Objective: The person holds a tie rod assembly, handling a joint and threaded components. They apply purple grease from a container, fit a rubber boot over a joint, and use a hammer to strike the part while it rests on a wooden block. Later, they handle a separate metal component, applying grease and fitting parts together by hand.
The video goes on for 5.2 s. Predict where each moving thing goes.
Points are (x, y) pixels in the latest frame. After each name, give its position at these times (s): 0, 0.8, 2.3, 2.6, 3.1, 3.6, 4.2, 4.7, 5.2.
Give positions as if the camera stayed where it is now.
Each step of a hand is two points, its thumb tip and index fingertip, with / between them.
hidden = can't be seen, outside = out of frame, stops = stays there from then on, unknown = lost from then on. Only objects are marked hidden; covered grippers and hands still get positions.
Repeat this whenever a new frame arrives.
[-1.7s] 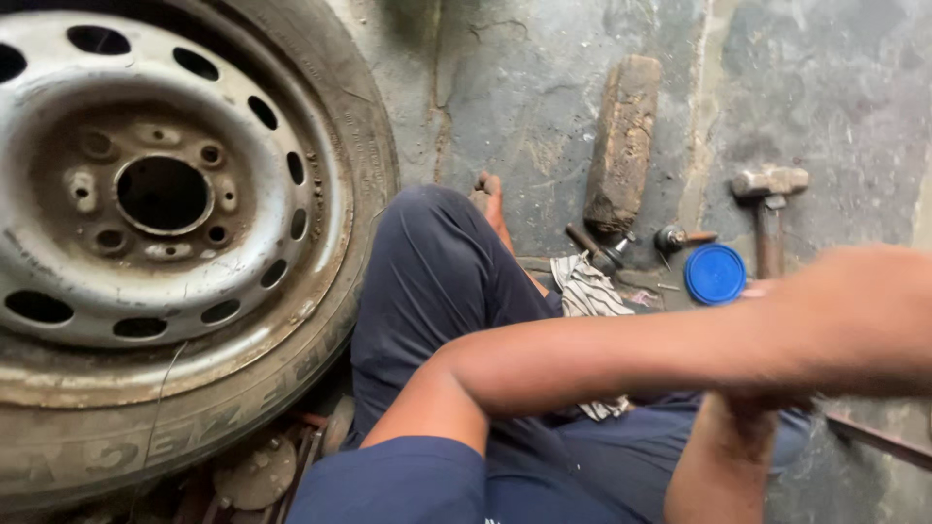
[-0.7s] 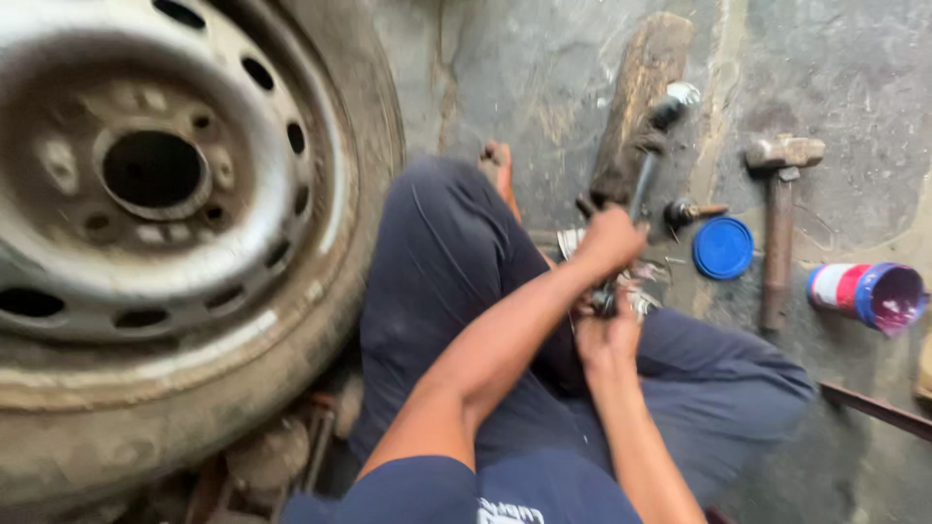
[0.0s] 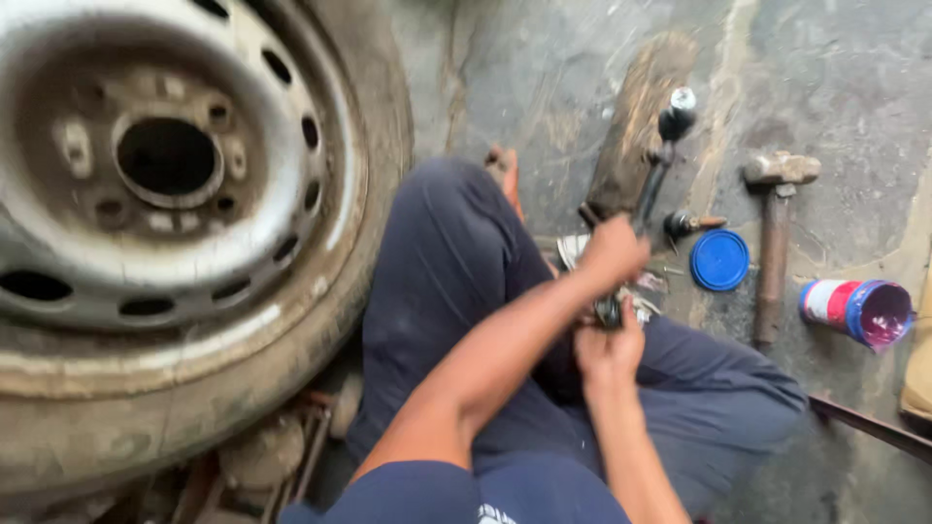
tie rod assembly with black ball joint ends: (645, 208) (701, 308) (690, 315) (674, 322) (689, 315) (682, 326) (690, 309) (705, 347) (716, 353)
left hand: (679, 226)/(650, 234) (739, 348)/(716, 328) (706, 361)/(680, 323) (700, 362)/(673, 338) (699, 331)/(690, 322) (688, 346)/(675, 333) (700, 312)/(698, 306) (721, 386)/(710, 370) (726, 382)/(721, 370)
right hand: (651, 294)/(630, 286) (619, 353)/(619, 318) (784, 293)/(773, 302) (721, 370)/(738, 325) (807, 319)/(843, 258) (754, 366)/(725, 314) (753, 373)/(820, 276) (849, 422)/(799, 361) (843, 435)/(813, 353)

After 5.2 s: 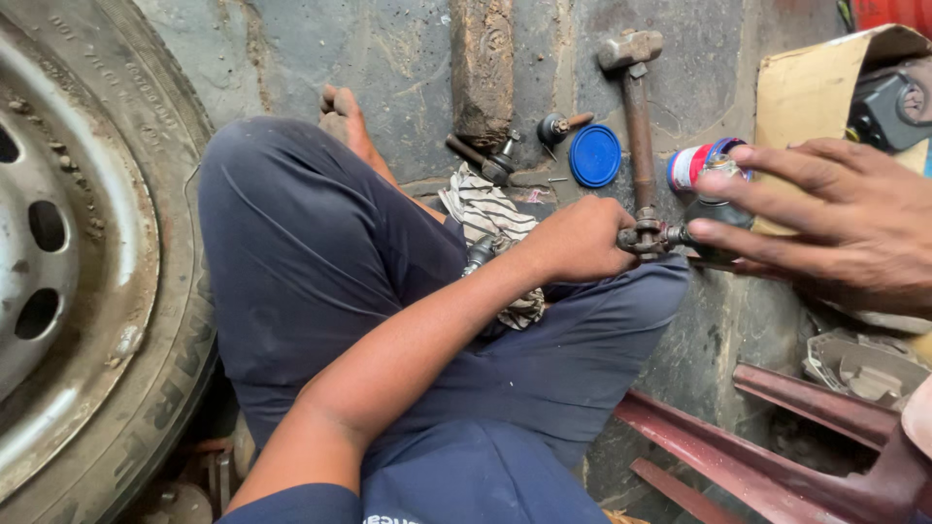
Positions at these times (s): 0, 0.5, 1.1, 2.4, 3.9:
tie rod assembly with black ball joint ends: (619, 239) (618, 235) (620, 236) (615, 242) (605, 224)
left hand: (632, 260)/(625, 247) (633, 245)/(635, 233) (635, 245)/(636, 233) (628, 256)/(624, 246) (626, 238)/(623, 226)
right hand: (747, 287)/(713, 220) (766, 215)/(744, 170) (747, 241)/(732, 153) (733, 196)/(733, 178) (749, 161)/(706, 155)

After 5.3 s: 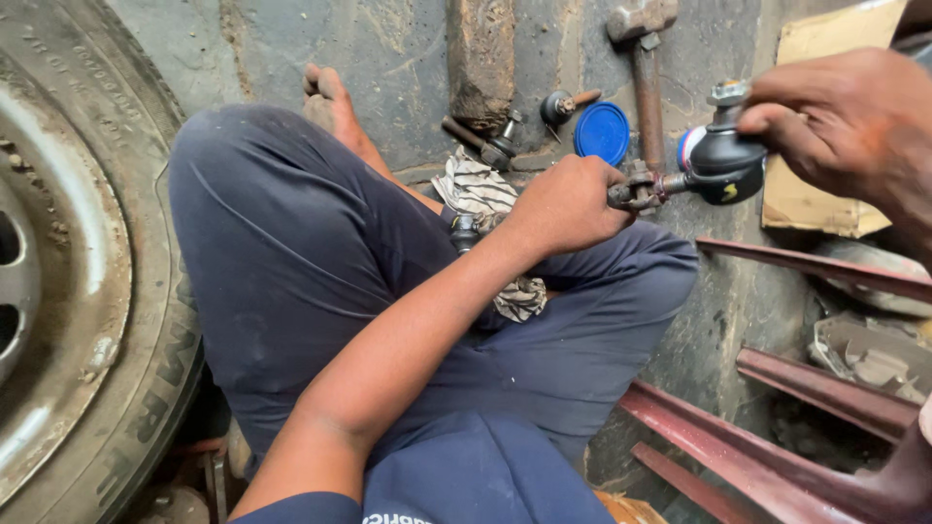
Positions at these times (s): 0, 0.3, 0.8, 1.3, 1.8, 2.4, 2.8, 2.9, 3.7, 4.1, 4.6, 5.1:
left hand: (630, 211)/(622, 200) (628, 213)/(618, 202) (630, 213)/(626, 199) (624, 217)/(615, 206) (623, 219)/(617, 204) (624, 210)/(615, 203) (624, 208)/(615, 196) (629, 214)/(622, 201) (630, 210)/(625, 198) (626, 205)/(617, 197) (620, 224)/(618, 204) (619, 211)/(594, 204)
right hand: (736, 124)/(749, 126) (771, 180)/(700, 155) (779, 189)/(714, 170) (799, 193)/(726, 172) (747, 209)/(696, 197) (762, 205)/(686, 141) (756, 193)/(707, 160) (744, 188)/(749, 116) (780, 154)/(758, 69) (765, 118)/(781, 4) (781, 147)/(761, 75) (753, 211)/(742, 194)

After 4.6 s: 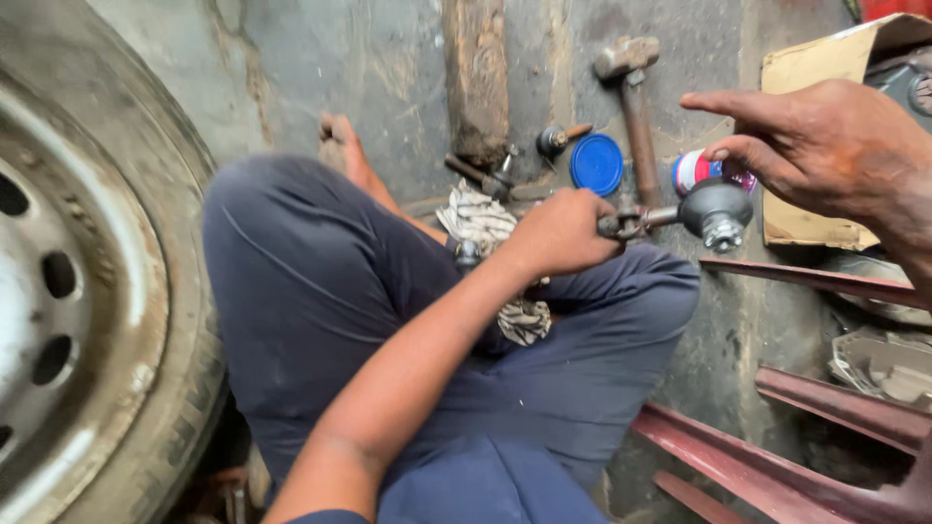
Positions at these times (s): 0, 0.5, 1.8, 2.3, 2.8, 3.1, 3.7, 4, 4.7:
tie rod assembly with black ball joint ends: (600, 229) (595, 219) (577, 200) (579, 200) (581, 197) (584, 212) (579, 200) (580, 202) (568, 204)
left hand: (615, 247)/(611, 229) (613, 235)/(590, 231) (594, 217)/(567, 221) (594, 221)/(570, 221) (593, 219)/(565, 220) (595, 227)/(573, 226) (592, 216)/(567, 218) (592, 217)/(567, 221) (621, 216)/(567, 230)
right hand: (752, 165)/(724, 105) (726, 224)/(711, 209) (749, 318)/(692, 232) (766, 278)/(710, 191) (762, 250)/(704, 189) (689, 218)/(648, 152) (770, 211)/(695, 154) (687, 217)/(645, 123) (517, 349)/(509, 297)

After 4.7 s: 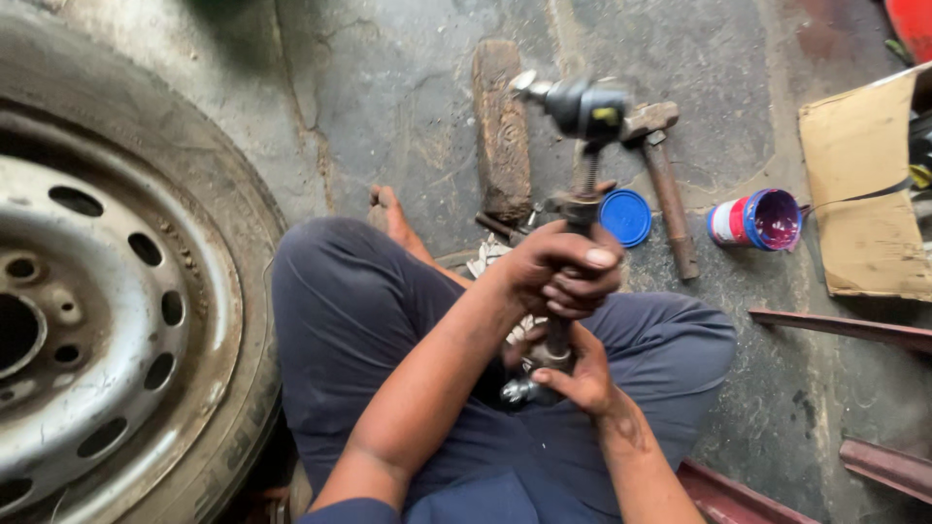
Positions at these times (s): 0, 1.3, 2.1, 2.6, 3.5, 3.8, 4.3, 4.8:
tie rod assembly with black ball joint ends: (571, 245) (625, 209) (675, 233) (545, 209) (573, 226) (590, 228) (597, 241) (589, 262)
left hand: (603, 251)/(563, 266) (623, 243)/(610, 225) (644, 272)/(618, 258) (561, 224)/(547, 235) (590, 220)/(606, 222) (607, 240)/(601, 229) (602, 239)/(600, 238) (628, 271)/(615, 272)
right hand: (537, 381)/(531, 333) (576, 276)/(570, 270) (609, 305)/(593, 275) (564, 268)/(544, 270) (586, 305)/(563, 313) (596, 314)/(559, 333) (588, 315)/(562, 298) (648, 289)/(672, 222)

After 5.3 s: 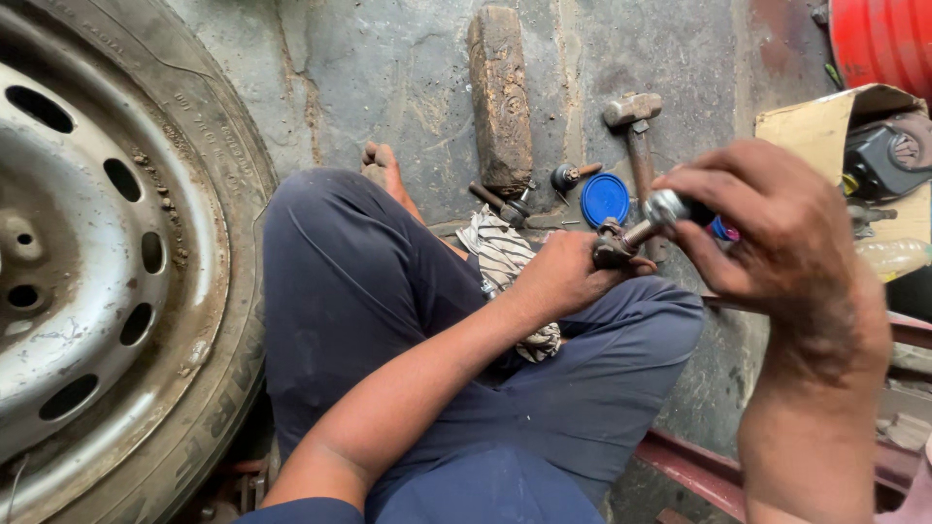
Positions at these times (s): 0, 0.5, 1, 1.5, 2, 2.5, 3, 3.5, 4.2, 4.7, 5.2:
tie rod assembly with black ball joint ends: (601, 256) (608, 275) (599, 252) (594, 249) (595, 264) (591, 252) (578, 225) (592, 241) (581, 255) (588, 269) (575, 242)
left hand: (647, 273)/(626, 264) (649, 304)/(627, 288) (643, 274)/(632, 265) (637, 278)/(630, 269) (633, 300)/(588, 288) (626, 277)/(613, 271) (621, 238)/(582, 250) (636, 259)/(626, 226) (611, 284)/(583, 275) (621, 300)/(583, 288) (609, 264)/(577, 269)
right hand: (660, 217)/(661, 181) (682, 197)/(652, 185) (648, 310)/(614, 216) (770, 348)/(700, 268) (732, 246)/(671, 198) (681, 237)/(630, 189) (684, 295)/(657, 201) (603, 213)/(626, 167) (738, 205)/(704, 172) (666, 200)/(627, 174) (677, 254)/(633, 201)

